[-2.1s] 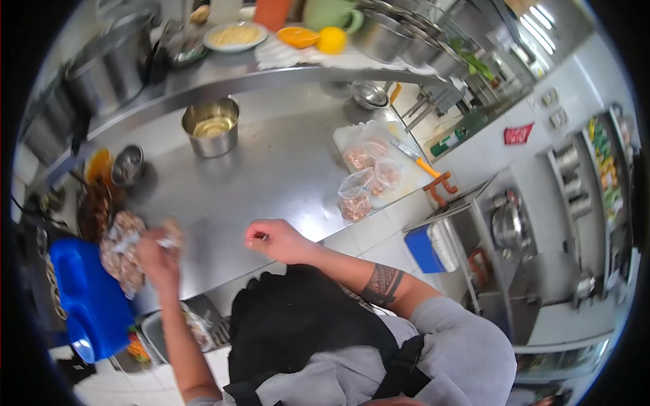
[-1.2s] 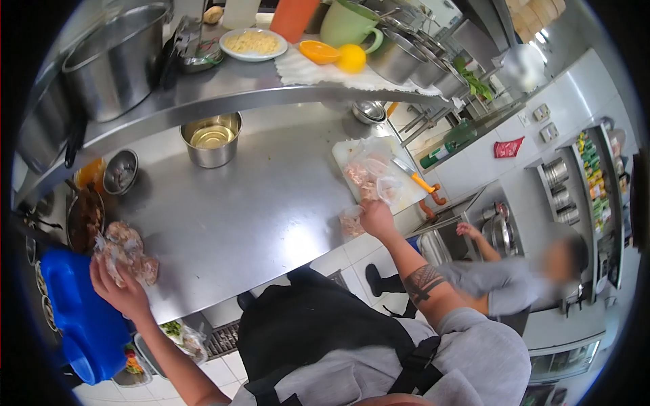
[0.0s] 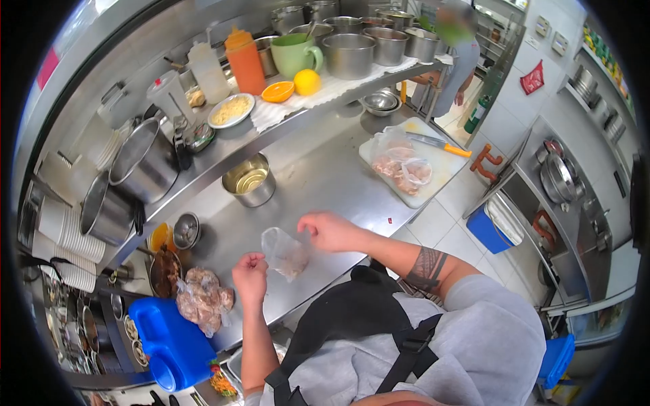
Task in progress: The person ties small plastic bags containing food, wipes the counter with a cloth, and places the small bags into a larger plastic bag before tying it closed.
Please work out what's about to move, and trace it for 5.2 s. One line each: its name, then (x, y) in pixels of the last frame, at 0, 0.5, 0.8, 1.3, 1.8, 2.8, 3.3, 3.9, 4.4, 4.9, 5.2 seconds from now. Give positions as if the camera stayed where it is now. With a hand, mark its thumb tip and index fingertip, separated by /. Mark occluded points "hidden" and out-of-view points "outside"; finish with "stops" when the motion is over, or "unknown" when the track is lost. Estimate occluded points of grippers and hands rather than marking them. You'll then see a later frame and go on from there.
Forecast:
small plastic bag of meat: (287, 257) (285, 268) (270, 269) (283, 288) (281, 280) (291, 285) (291, 280) (262, 240) (316, 253) (300, 271) (302, 270)
left hand: (262, 263)/(262, 255) (271, 266)/(262, 251) (295, 273)/(283, 260) (282, 277)/(286, 274) (266, 260)/(273, 261) (285, 269)/(293, 278) (292, 278)/(294, 282) (268, 256)/(270, 251) (309, 270)/(310, 267) (293, 264)/(293, 259) (295, 263)/(295, 257)
right hand: (313, 246)/(300, 227) (283, 261)/(280, 248) (263, 277)/(262, 268) (266, 256)/(266, 246) (287, 286)/(274, 262) (274, 237)/(275, 244) (309, 267)/(300, 268) (294, 262)/(299, 271) (301, 252)/(299, 247) (297, 257)/(299, 262) (299, 254)/(298, 256)

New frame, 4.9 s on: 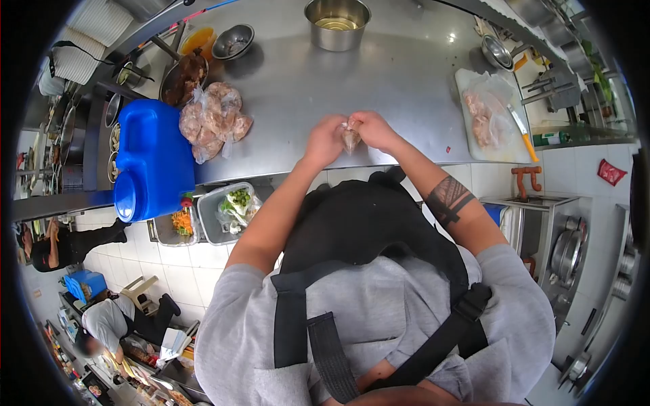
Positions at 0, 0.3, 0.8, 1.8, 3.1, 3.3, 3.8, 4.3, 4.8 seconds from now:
small plastic bag of meat: (350, 137) (353, 137) (354, 139) (354, 126) (237, 75) stops
small plastic bag of meat: (483, 131) (483, 131) (483, 131) (483, 131) (488, 133) (487, 114) (355, 138) (351, 133) (353, 124)
left hand: (342, 126)/(346, 122) (345, 126)/(349, 120) (348, 126)/(349, 121) (345, 122)/(347, 119) (235, 88)/(235, 80) (299, 80)/(296, 77) (362, 109)/(356, 103) (333, 120)/(330, 115) (326, 109)/(326, 106)
right hand: (350, 122)/(348, 129) (354, 120)/(351, 122) (356, 124)/(355, 117) (356, 126)/(358, 127) (501, 133)/(511, 129) (485, 120)/(485, 111) (384, 123)/(382, 120) (385, 114)/(381, 105) (373, 122)/(375, 110)

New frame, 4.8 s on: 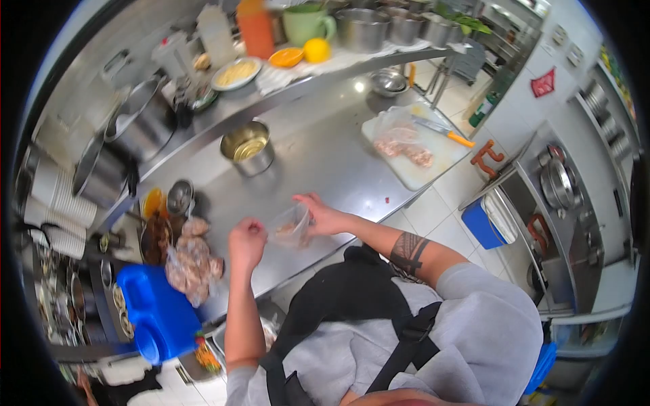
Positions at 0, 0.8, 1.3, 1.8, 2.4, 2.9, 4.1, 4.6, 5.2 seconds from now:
small plastic bag of meat: (290, 230) (277, 247) (283, 254) (281, 251) (284, 248) (315, 229) (302, 239) stops
left hand: (261, 232)/(261, 230) (276, 228)/(280, 228) (280, 230)/(285, 228) (281, 238)/(285, 233) (276, 230)/(280, 236) (311, 271)/(307, 263) (286, 230)/(287, 225) (294, 232)/(294, 226) (293, 233)/(294, 230)
right hand: (302, 222)/(299, 212) (247, 210)/(253, 203) (276, 229)/(248, 231) (286, 225)/(282, 227) (299, 219)/(295, 223) (286, 237)/(290, 240) (292, 225)/(296, 231) (295, 228)/(297, 228) (298, 234)/(294, 225)

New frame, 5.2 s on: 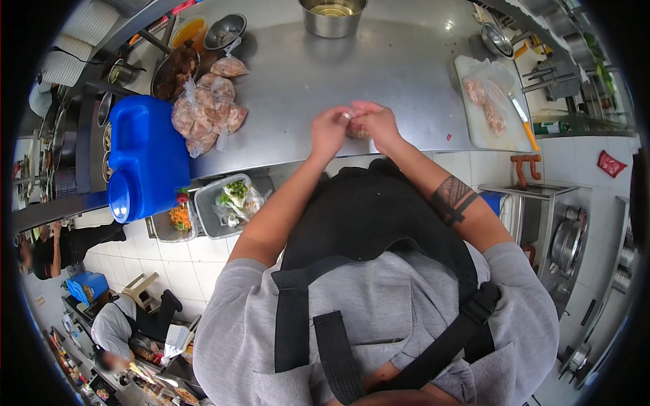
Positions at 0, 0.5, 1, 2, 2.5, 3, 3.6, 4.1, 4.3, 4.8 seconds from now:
small plastic bag of meat: (356, 128) (352, 125) (352, 127) (358, 127) (352, 121) (352, 111) (247, 87) stops
small plastic bag of meat: (495, 118) (495, 118) (495, 118) (495, 118) (495, 118) (495, 118) (496, 109) (421, 108) (354, 120) (357, 114)
left hand: (346, 114)/(348, 112) (351, 118)/(349, 118) (350, 117)/(349, 116) (350, 120)/(353, 113) (354, 123)/(357, 116) (357, 115)/(357, 111) (246, 86)/(234, 72) (368, 93)/(365, 95) (364, 101)/(361, 100) (322, 98)/(322, 96)
right hand: (354, 117)/(352, 106) (354, 124)/(354, 107) (356, 121)/(357, 102) (360, 110)/(358, 114) (358, 111)/(358, 112) (354, 109)/(355, 110) (504, 107)/(512, 107) (438, 102)/(440, 97) (379, 118)/(382, 113) (393, 100)/(394, 91)

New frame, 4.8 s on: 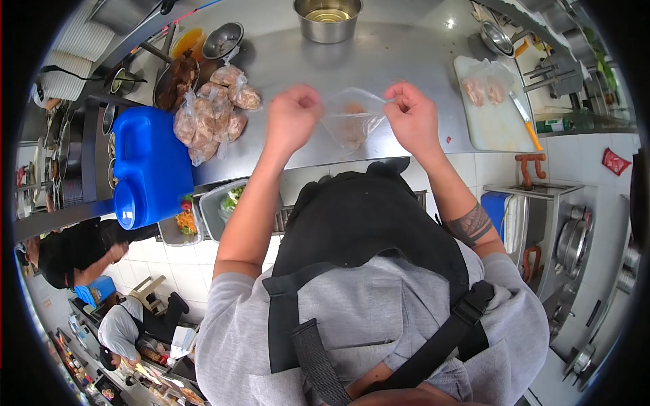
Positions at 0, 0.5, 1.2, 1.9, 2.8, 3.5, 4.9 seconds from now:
small plastic bag of meat: (351, 122) (352, 119) (338, 101) (351, 126) (365, 152) (422, 102) (353, 140)
left hand: (316, 107)/(317, 105) (318, 98)/(320, 96) (353, 112)/(348, 86) (340, 102)/(347, 111) (361, 134)/(366, 136) (389, 158)/(393, 156) (348, 124)/(351, 118)
right hand: (387, 107)/(387, 98) (377, 98)/(380, 96) (331, 81)/(335, 86) (376, 68)/(382, 44) (382, 125)/(381, 123) (382, 118)/(373, 126) (360, 122)/(357, 120)

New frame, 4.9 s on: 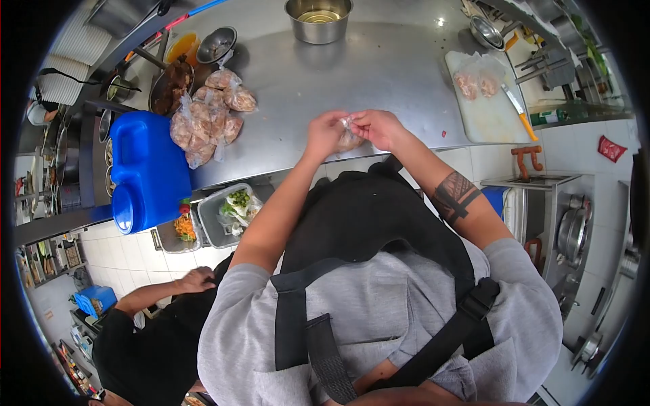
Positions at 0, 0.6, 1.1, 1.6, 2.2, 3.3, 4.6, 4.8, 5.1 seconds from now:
small plastic bag of meat: (348, 137) (349, 140) (341, 129) (341, 138) (346, 134) (249, 127) (243, 128) stops
small plastic bag of meat: (465, 84) (465, 84) (465, 84) (465, 84) (465, 84) (470, 73) (343, 118) (342, 121) (336, 119)
left hand: (343, 121)/(346, 115) (342, 124)/(345, 122) (339, 121)/(341, 116) (340, 121)/(343, 119) (341, 127)/(343, 122) (239, 121)/(237, 118) (317, 111)/(320, 102) (309, 106)/(310, 100) (304, 104)/(304, 100)
right hand: (354, 118)/(351, 117) (348, 120)/(346, 119) (342, 122)/(342, 112) (345, 126)/(342, 116) (352, 127)/(353, 125) (456, 71)/(479, 69) (337, 109)/(337, 103) (367, 97)/(363, 89) (374, 95)/(369, 91)

